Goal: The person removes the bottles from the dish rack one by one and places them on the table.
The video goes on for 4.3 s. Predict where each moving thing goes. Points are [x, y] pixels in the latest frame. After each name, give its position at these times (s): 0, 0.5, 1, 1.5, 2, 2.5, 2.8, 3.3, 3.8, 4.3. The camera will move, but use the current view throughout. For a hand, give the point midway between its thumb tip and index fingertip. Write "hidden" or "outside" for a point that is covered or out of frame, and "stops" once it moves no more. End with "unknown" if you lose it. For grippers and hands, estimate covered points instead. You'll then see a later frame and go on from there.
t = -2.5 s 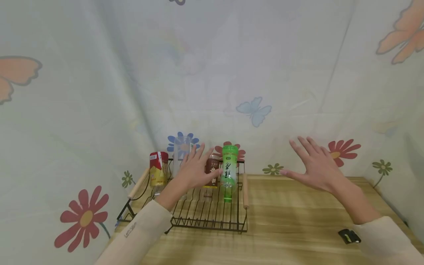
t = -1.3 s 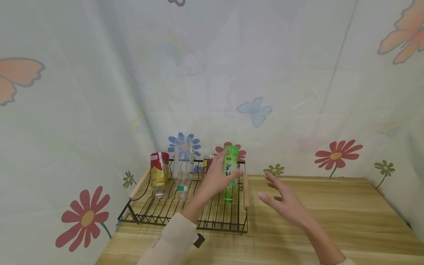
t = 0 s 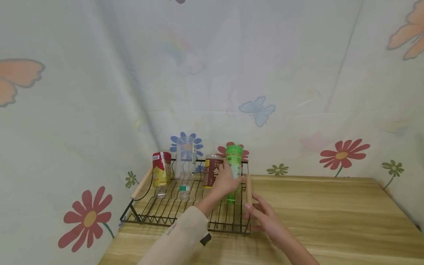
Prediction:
green plastic bottle: [234, 171] [239, 173] [239, 173] [239, 173] [239, 170] [250, 171] [253, 179] [258, 185] [262, 187] [263, 183]
left hand: [229, 165] [234, 172] [233, 173] [234, 174] [234, 171] [242, 173] [244, 179] [252, 185] [257, 186] [258, 183]
right hand: [243, 196] [244, 196] [243, 195] [243, 195] [244, 195] [262, 187] [278, 175] [263, 179] [262, 186] [264, 183]

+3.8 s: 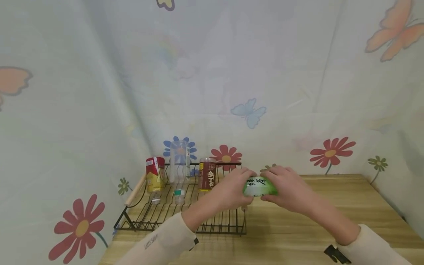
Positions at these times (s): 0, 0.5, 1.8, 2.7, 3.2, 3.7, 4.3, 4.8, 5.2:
green plastic bottle: [256, 186] [257, 183] [256, 186] [263, 182] [280, 169] [312, 150] [344, 145] [359, 146] [368, 154]
left hand: [250, 186] [252, 183] [251, 185] [246, 180] [226, 170] [209, 162] [200, 167] [201, 169] [202, 171]
right hand: [256, 186] [257, 183] [255, 185] [265, 180] [282, 172] [309, 155] [337, 148] [349, 149] [356, 154]

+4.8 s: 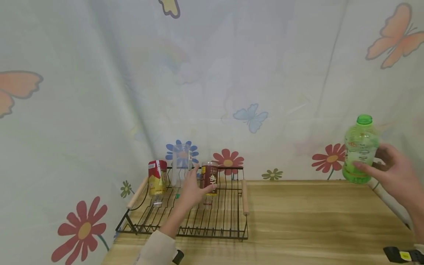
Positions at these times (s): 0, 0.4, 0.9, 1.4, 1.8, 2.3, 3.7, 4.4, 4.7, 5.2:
green plastic bottle: [360, 150] [371, 158] [372, 172] [373, 180] [374, 184] [374, 184] [376, 184] stops
brown-label tea bottle: [209, 181] [210, 181] [211, 181] [210, 181] [210, 181] [210, 181] [210, 180] [213, 175] [216, 176] [220, 174]
left hand: [203, 172] [204, 174] [204, 177] [204, 179] [204, 180] [204, 179] [204, 178] [206, 175] [209, 175] [215, 174]
right hand: [351, 153] [358, 159] [361, 173] [365, 179] [366, 182] [367, 185] [371, 187] [385, 163] [369, 152] [317, 162]

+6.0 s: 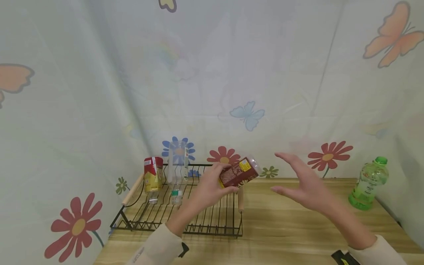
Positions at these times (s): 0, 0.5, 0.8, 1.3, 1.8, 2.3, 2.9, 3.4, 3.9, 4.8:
brown-label tea bottle: [235, 175] [246, 179] [251, 183] [253, 187] [253, 190] [252, 191] [253, 191] [253, 191] [261, 185] [291, 161]
left hand: [231, 176] [240, 180] [244, 184] [246, 186] [247, 187] [246, 190] [247, 191] [247, 189] [238, 185] [210, 174]
right hand: [267, 170] [256, 172] [253, 176] [251, 185] [252, 188] [250, 189] [250, 190] [251, 189] [260, 184] [287, 163]

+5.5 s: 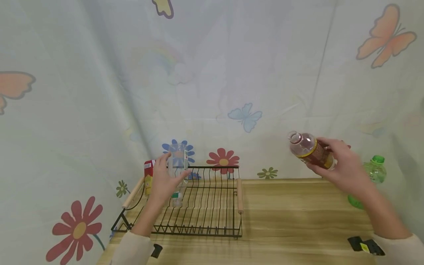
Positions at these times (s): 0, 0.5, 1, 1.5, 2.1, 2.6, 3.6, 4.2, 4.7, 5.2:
brown-label tea bottle: [313, 152] [324, 152] [335, 153] [336, 165] [336, 181] [335, 186] stops
left hand: [179, 160] [175, 164] [174, 165] [173, 172] stops
right hand: [305, 154] [318, 154] [328, 154] [328, 166] [330, 180] [328, 184] stops

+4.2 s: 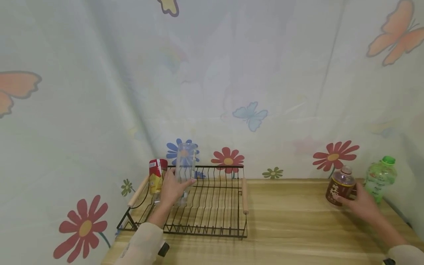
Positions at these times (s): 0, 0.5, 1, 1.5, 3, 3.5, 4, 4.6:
clear plastic bottle: [185, 173] [185, 172] [185, 172] [186, 170] [231, 167] [250, 172] [254, 178] [255, 181]
left hand: [182, 172] [182, 173] [181, 172] [181, 171] [220, 171] [236, 174] [247, 178] [249, 181]
right hand: [335, 185] [336, 185] [335, 183] [339, 178] [296, 160] [272, 168] [263, 175] [262, 181]

